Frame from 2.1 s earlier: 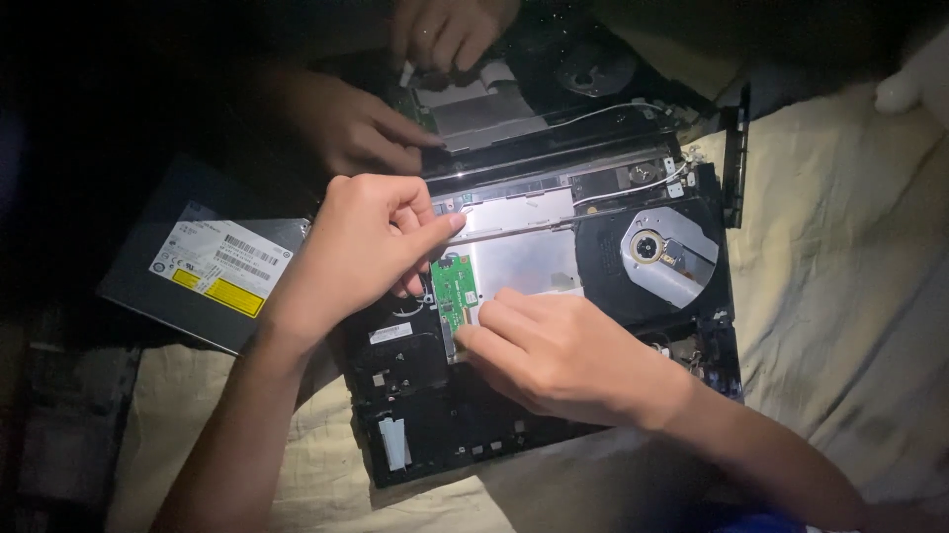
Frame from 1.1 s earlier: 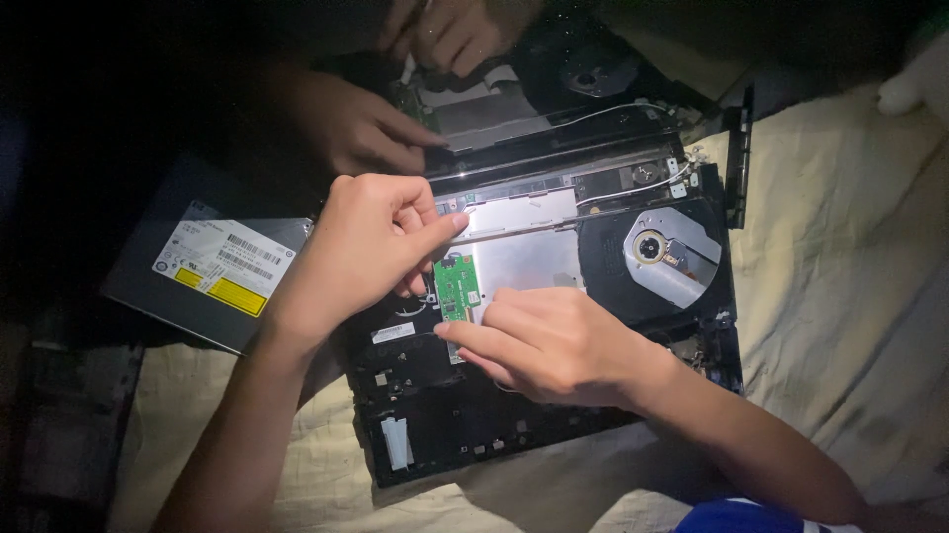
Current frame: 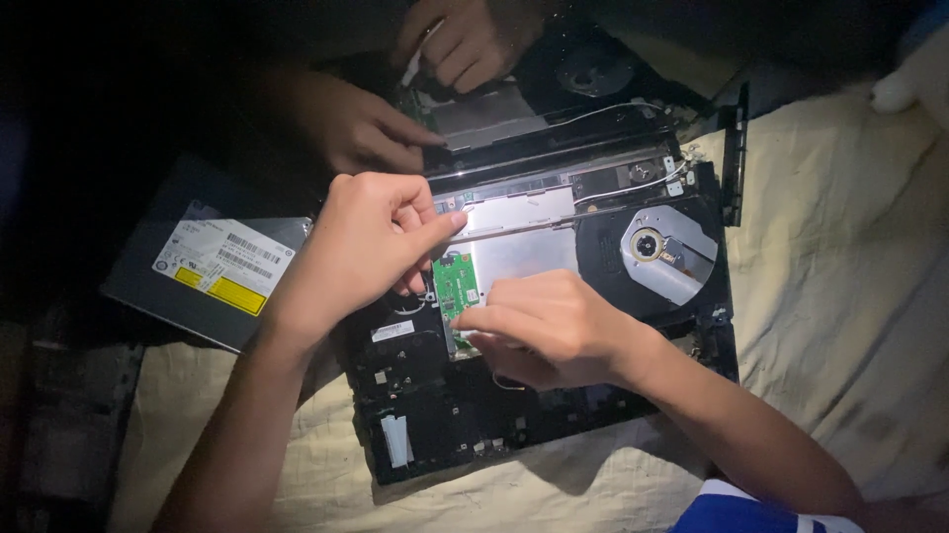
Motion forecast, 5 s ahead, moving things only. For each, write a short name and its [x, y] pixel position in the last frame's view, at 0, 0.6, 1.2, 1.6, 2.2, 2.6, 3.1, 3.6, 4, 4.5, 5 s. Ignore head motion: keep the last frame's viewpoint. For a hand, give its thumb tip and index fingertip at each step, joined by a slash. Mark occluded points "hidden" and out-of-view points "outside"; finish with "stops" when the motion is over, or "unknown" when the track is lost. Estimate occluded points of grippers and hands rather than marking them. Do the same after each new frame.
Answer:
silver optical drive cover with yellow label: [212, 261] [212, 261] [212, 261] [212, 261] [212, 261] [212, 261] [212, 261] [212, 261] [212, 261] [212, 261] [231, 284]
small white screwdriver: [469, 335] [463, 314] [459, 314] [458, 317] hidden hidden hidden [454, 317] [468, 313] [485, 308] [503, 303]
left hand: [461, 227]/[433, 252] [460, 226]/[435, 250] [460, 226]/[433, 251] [462, 223]/[431, 254] [457, 225]/[426, 255] [460, 227]/[428, 256] [459, 226]/[431, 255] [458, 226]/[430, 254] [461, 226]/[431, 255] [203, 261]/[191, 207] [227, 235]/[183, 187]
right hand: [482, 331]/[460, 322] [478, 316]/[457, 302] [475, 320]/[459, 307] [475, 317]/[460, 310] [446, 323]/[409, 286] [436, 328]/[438, 308] [459, 311]/[423, 296] [439, 325]/[440, 303] [456, 297]/[444, 288] [463, 295]/[450, 290] [471, 302]/[479, 281]

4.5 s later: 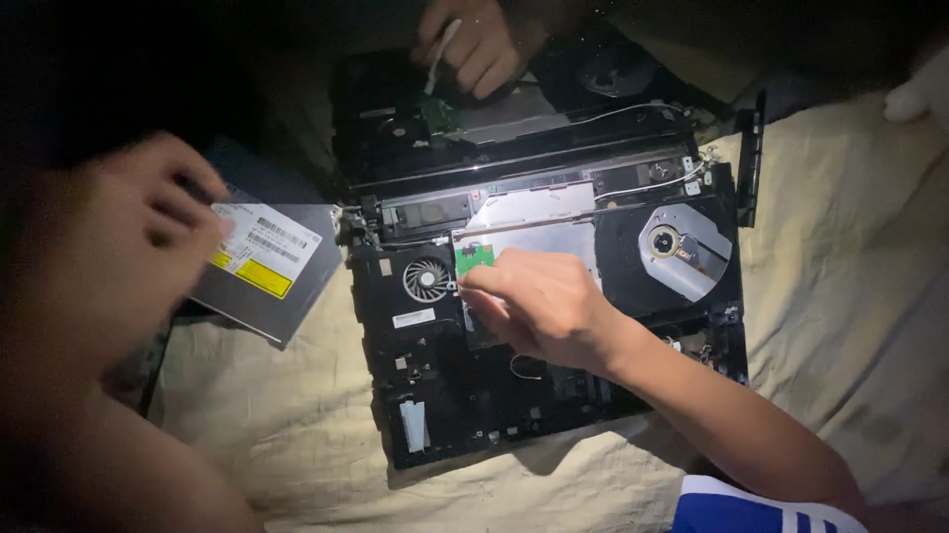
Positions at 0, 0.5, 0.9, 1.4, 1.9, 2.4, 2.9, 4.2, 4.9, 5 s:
silver optical drive cover with yellow label: [252, 255] [251, 269] [260, 272] [236, 278] [423, 180] [552, 230] [534, 236] [541, 197] stops
small white screwdriver: [501, 302] [519, 298] [650, 238] [686, 228] [692, 200] hidden hidden hidden hidden hidden
left hand: [221, 246]/[211, 192] [242, 222]/[201, 173] [272, 242]/[229, 168] [207, 281]/[212, 244] [109, 303]/[59, 222] [469, 287]/[429, 188] [499, 311]/[448, 214] [471, 267]/[506, 218] stops
right hand: [478, 289]/[467, 283] [487, 295]/[497, 274] [665, 220]/[700, 182] [705, 212]/[720, 182] [687, 200]/[663, 203] [527, 362]/[579, 201] [597, 295]/[552, 240] [612, 221]/[587, 192] stops

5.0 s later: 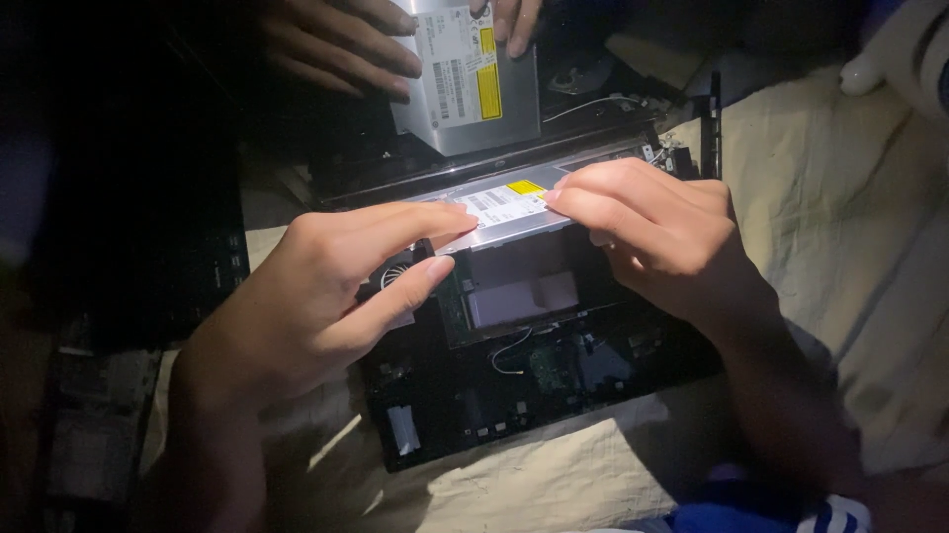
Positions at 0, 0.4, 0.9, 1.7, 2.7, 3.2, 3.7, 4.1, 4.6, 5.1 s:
silver optical drive cover with yellow label: [492, 207] [495, 206] [493, 209] [495, 212] [496, 218] [511, 259] [514, 277] stops
small white screwdriver: hidden hidden hidden hidden hidden hidden hidden [652, 275] [629, 270] [627, 268]
left hand: [435, 277]/[472, 222] [435, 275]/[467, 224] [432, 277]/[469, 227] [423, 288]/[465, 230] [421, 297]/[464, 235] [469, 257]/[480, 207] [506, 323]/[518, 214] [534, 379]/[546, 222] [516, 352]/[552, 235] [529, 373]/[551, 245]
right hand: [588, 218]/[554, 195] [581, 219]/[560, 195] [588, 221]/[558, 200] [574, 230]/[556, 211] [559, 241]/[540, 214] [583, 304]/[567, 288] [595, 356]/[561, 319] [634, 322]/[644, 261] [619, 329]/[638, 264] [619, 329]/[639, 263]

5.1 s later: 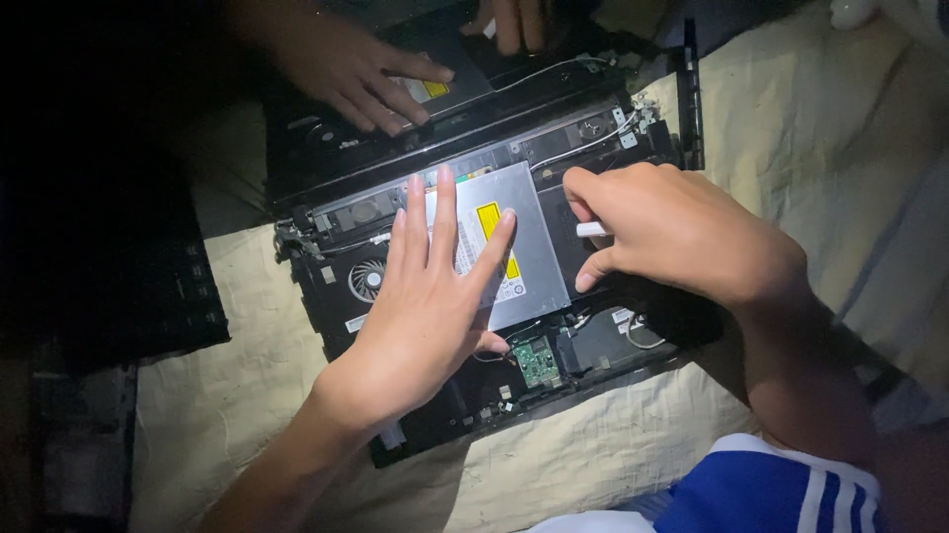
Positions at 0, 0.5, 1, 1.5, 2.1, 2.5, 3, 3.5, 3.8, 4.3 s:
small white screwdriver: [593, 230] [589, 229] [584, 237] [612, 226] [662, 207] [655, 122] [641, 120] [690, 109] [627, 222] [586, 258]
left hand: [506, 347]/[512, 215] [395, 324]/[474, 219] [382, 314]/[471, 212] [412, 322]/[469, 219] [433, 266]/[420, 195] [431, 268]/[396, 212] [432, 268]/[397, 210] [433, 262]/[402, 194] [504, 257]/[506, 217] [516, 274]/[524, 261]
right hand: [590, 293]/[605, 223] [587, 293]/[601, 225] [579, 282]/[593, 218] [538, 309]/[469, 253] [681, 223]/[631, 189] [639, 127]/[622, 113] [642, 128]/[626, 118] [642, 115]/[644, 111] [573, 241]/[572, 238] [537, 281]/[532, 274]

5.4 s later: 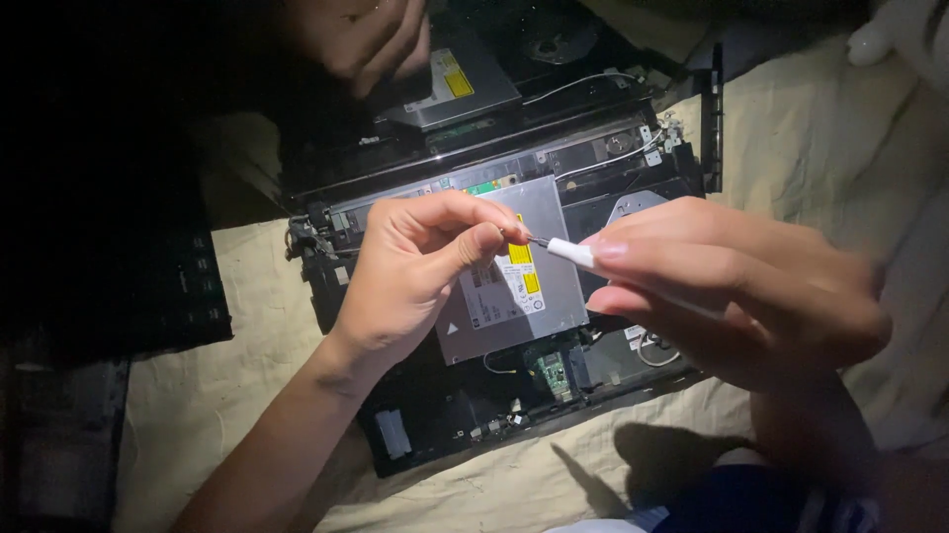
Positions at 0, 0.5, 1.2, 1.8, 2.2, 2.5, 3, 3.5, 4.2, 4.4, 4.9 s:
small white screwdriver: [596, 261] [590, 268] [586, 256] [596, 332] [599, 326] [597, 324] [593, 327] [595, 328] [598, 328] [606, 335] hidden
left hand: [500, 239]/[516, 233] [513, 248]/[525, 244] [516, 265]/[523, 239] [541, 303]/[519, 288] [530, 322]/[524, 299] [532, 323]/[523, 302] [532, 324]/[521, 304] [525, 327]/[519, 306] stops
right hand: [593, 316]/[605, 257] [580, 316]/[591, 263] [577, 287]/[592, 254] [623, 372]/[608, 351] [618, 349]/[633, 342] [618, 350]/[636, 341] [611, 360]/[634, 349] [576, 345]/[622, 350] [609, 344]/[592, 315] [592, 338]/[589, 305] [579, 334]/[580, 306]

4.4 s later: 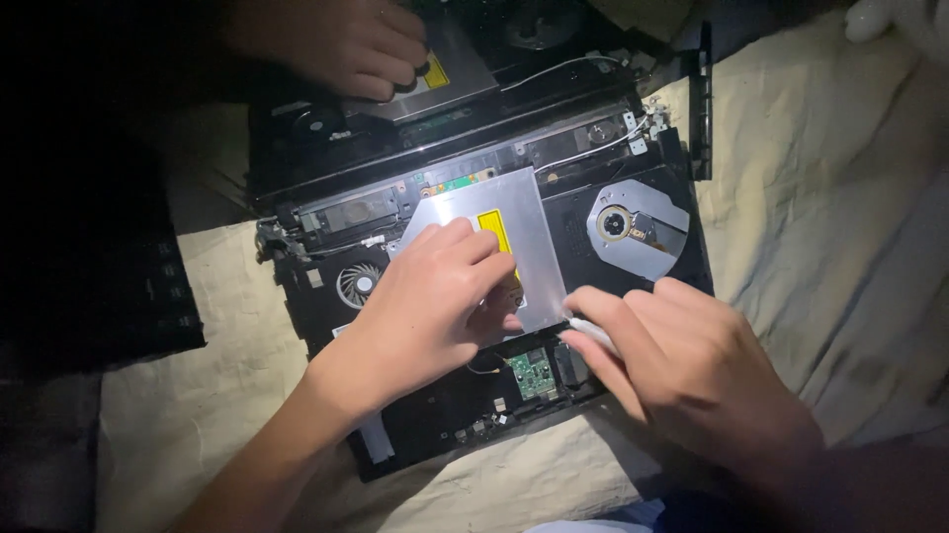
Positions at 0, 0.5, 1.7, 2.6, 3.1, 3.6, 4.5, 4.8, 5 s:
small white screwdriver: [593, 333] hidden [591, 333] [585, 325] [585, 334] [584, 342] [591, 347] [572, 336] [572, 344]
right hand: [578, 335]/[574, 302] [563, 334]/[563, 305] [589, 365]/[571, 298] [593, 344]/[585, 317] [574, 357]/[565, 321] [582, 358]/[570, 320] [583, 373]/[584, 324] [586, 370]/[577, 331] [569, 360]/[569, 343]

